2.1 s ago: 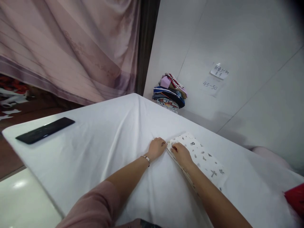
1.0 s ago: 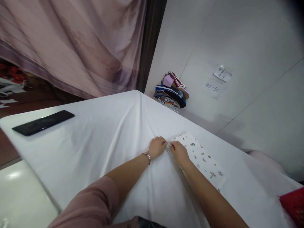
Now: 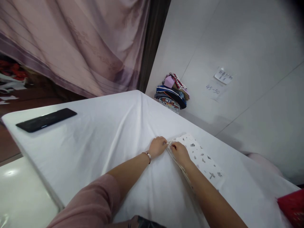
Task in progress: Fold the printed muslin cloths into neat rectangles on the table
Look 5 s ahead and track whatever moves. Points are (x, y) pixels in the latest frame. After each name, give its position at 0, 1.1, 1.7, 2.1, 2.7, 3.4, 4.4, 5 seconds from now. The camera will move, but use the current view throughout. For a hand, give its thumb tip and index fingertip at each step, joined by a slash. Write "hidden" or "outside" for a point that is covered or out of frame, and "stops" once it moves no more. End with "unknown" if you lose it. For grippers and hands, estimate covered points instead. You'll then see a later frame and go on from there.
left hand: (168, 144)/(167, 144) (167, 142)/(168, 145) (167, 142)/(167, 145) (166, 142)/(167, 145) (166, 143)/(167, 145) (167, 142)/(166, 145) (180, 148)/(182, 143) (178, 145)/(180, 142)
right hand: (173, 146)/(171, 149) (172, 147)/(171, 149) (174, 145)/(172, 147) (171, 146)/(171, 148) (174, 145)/(171, 147) (175, 166)/(172, 153) (198, 200)/(195, 181) (204, 199)/(203, 182)

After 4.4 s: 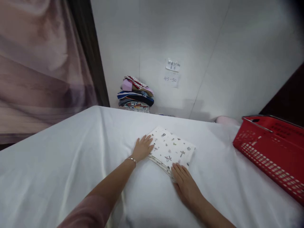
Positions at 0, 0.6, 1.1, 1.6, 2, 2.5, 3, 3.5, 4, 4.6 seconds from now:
white printed muslin cloth: (170, 150) (170, 149) (169, 147) (167, 146) stops
left hand: (152, 146)/(154, 140) (150, 144)/(152, 139) (152, 151)/(152, 145) (179, 163)/(181, 161) (179, 162)/(180, 161) (175, 161)/(178, 160) (177, 163)/(179, 162) (177, 162)/(178, 163) (179, 161)/(179, 162) (177, 164)/(180, 165)
right hand: (177, 182)/(170, 168) (180, 179)/(178, 165) (186, 167)/(182, 158) (192, 163)/(188, 162) (189, 166)/(186, 163) (190, 164)/(186, 163) (190, 165)/(187, 165) (187, 165)/(183, 163) stops

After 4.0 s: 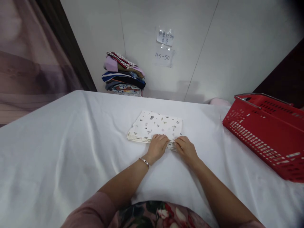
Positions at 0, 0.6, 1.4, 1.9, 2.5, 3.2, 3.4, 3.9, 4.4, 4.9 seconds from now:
left hand: (169, 142)/(170, 143) (167, 144)/(170, 145) (165, 143)/(168, 144) (169, 144)/(170, 143) (172, 142)/(172, 144) (171, 144)/(173, 144) (165, 143)/(169, 142) (149, 140)/(155, 138) (151, 141)/(155, 142) (158, 143)/(159, 142)

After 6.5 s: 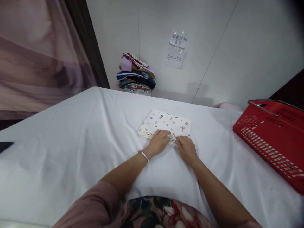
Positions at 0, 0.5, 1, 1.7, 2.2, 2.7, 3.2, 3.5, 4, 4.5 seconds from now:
left hand: (168, 140)/(168, 142) (168, 139)/(169, 141) (169, 141)/(169, 143) (168, 138)/(169, 140) (168, 140)/(168, 144) (168, 139)/(169, 141) (167, 141)/(167, 144) (168, 140)/(168, 143) (166, 139)/(167, 141) (158, 137)/(163, 138)

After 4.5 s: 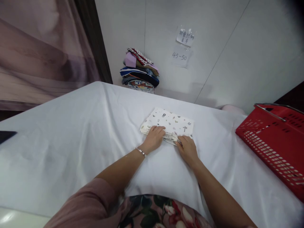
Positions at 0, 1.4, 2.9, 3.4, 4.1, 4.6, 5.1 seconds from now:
left hand: (160, 135)/(165, 136) (169, 139)/(170, 140) (148, 127)/(153, 126) (148, 126)/(154, 123) stops
right hand: (177, 142)/(177, 140) (174, 141)/(173, 134) (170, 140)/(169, 135) (169, 139)/(167, 135) (169, 140)/(167, 134) (159, 123)/(157, 119) (157, 117)/(158, 112)

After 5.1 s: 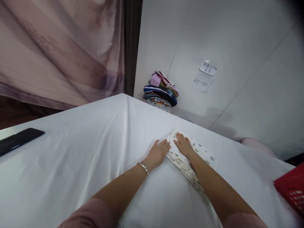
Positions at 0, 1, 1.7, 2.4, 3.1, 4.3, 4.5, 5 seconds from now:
left hand: (165, 152)/(171, 148) (164, 151)/(172, 147) (164, 154)/(172, 147) (167, 155)/(171, 148) (169, 153)/(172, 149) (172, 156)/(172, 157) (171, 156)/(171, 157) (170, 160)/(173, 159)
right hand: (175, 141)/(176, 135) (175, 146)/(175, 139) (178, 168)/(176, 154) (179, 165)/(178, 158) (179, 164)/(179, 157) (183, 161)/(180, 158) (179, 164)/(178, 160) (181, 162)/(179, 159)

